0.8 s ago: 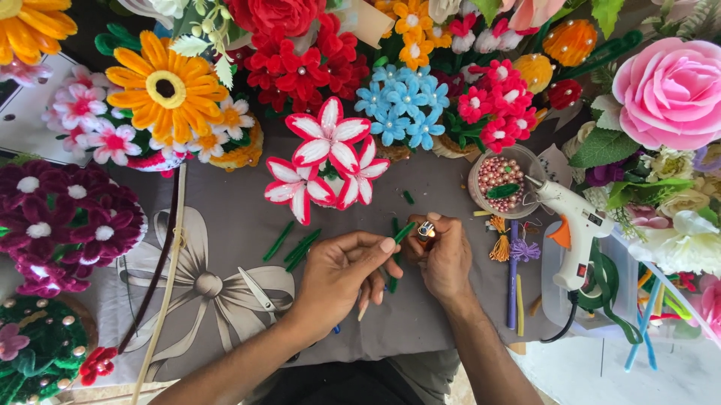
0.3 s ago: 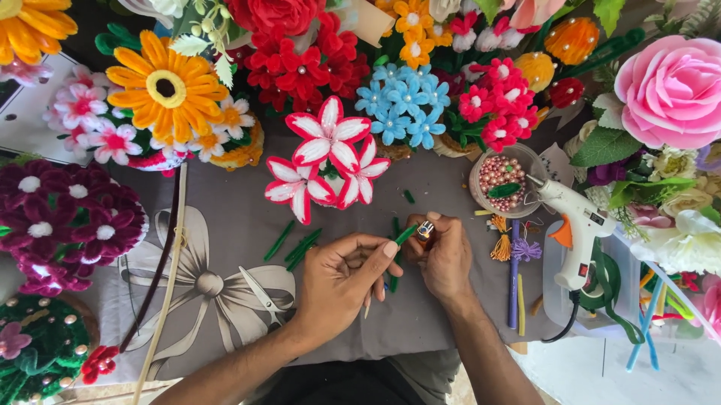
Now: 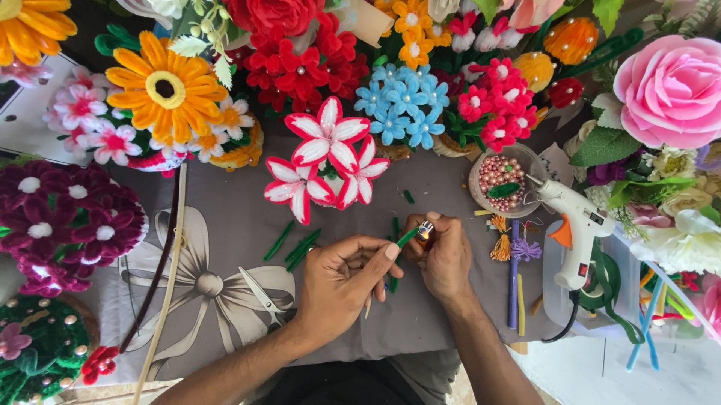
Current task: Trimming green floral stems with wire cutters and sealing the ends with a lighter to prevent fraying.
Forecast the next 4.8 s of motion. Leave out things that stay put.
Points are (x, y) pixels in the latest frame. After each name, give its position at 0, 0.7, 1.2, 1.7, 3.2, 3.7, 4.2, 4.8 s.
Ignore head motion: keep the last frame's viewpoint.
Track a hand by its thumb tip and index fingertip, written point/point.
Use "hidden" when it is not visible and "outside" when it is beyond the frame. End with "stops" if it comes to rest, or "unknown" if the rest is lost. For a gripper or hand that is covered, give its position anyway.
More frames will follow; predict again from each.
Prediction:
orange lighter: (424, 233) (425, 232) (424, 233) (425, 233) (437, 235) (455, 231) (445, 233) (439, 229)
green pipe cleaner stem: (402, 241) (394, 253) (396, 254) (397, 255) (395, 238) (394, 242) (393, 244) (263, 245)
left hand: (392, 251)/(400, 257) (391, 248)/(401, 264) (390, 250)/(400, 264) (392, 251)/(401, 265) (388, 253)/(396, 247) (388, 259)/(391, 250) (386, 254)/(394, 250) (264, 256)/(262, 242)
right hand: (433, 213)/(425, 250) (434, 213)/(428, 251) (435, 213)/(420, 247) (435, 212)/(414, 246) (401, 238)/(397, 236) (419, 229)/(411, 226) (409, 228)/(403, 222) (411, 219)/(413, 221)

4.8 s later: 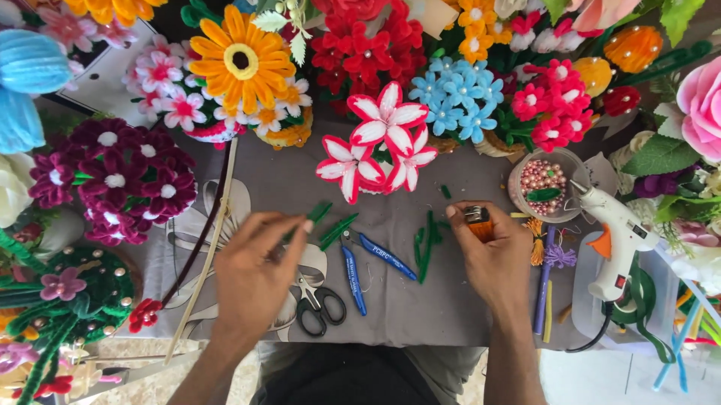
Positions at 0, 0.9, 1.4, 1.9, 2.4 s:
orange lighter: (479, 224) (450, 250) (476, 258) (483, 245) (470, 245)
green pipe cleaner stem: (338, 228) (335, 228) (437, 260) (386, 242) (359, 248)
left hand: (307, 231)/(307, 218) (338, 248)/(337, 228) (439, 249)/(440, 246) (384, 236)/(385, 230) (345, 245)/(346, 252)
right hand: (451, 212)/(451, 214) (426, 251)/(448, 271) (434, 259)/(446, 275) (470, 246)/(487, 227) (419, 278)/(442, 251)

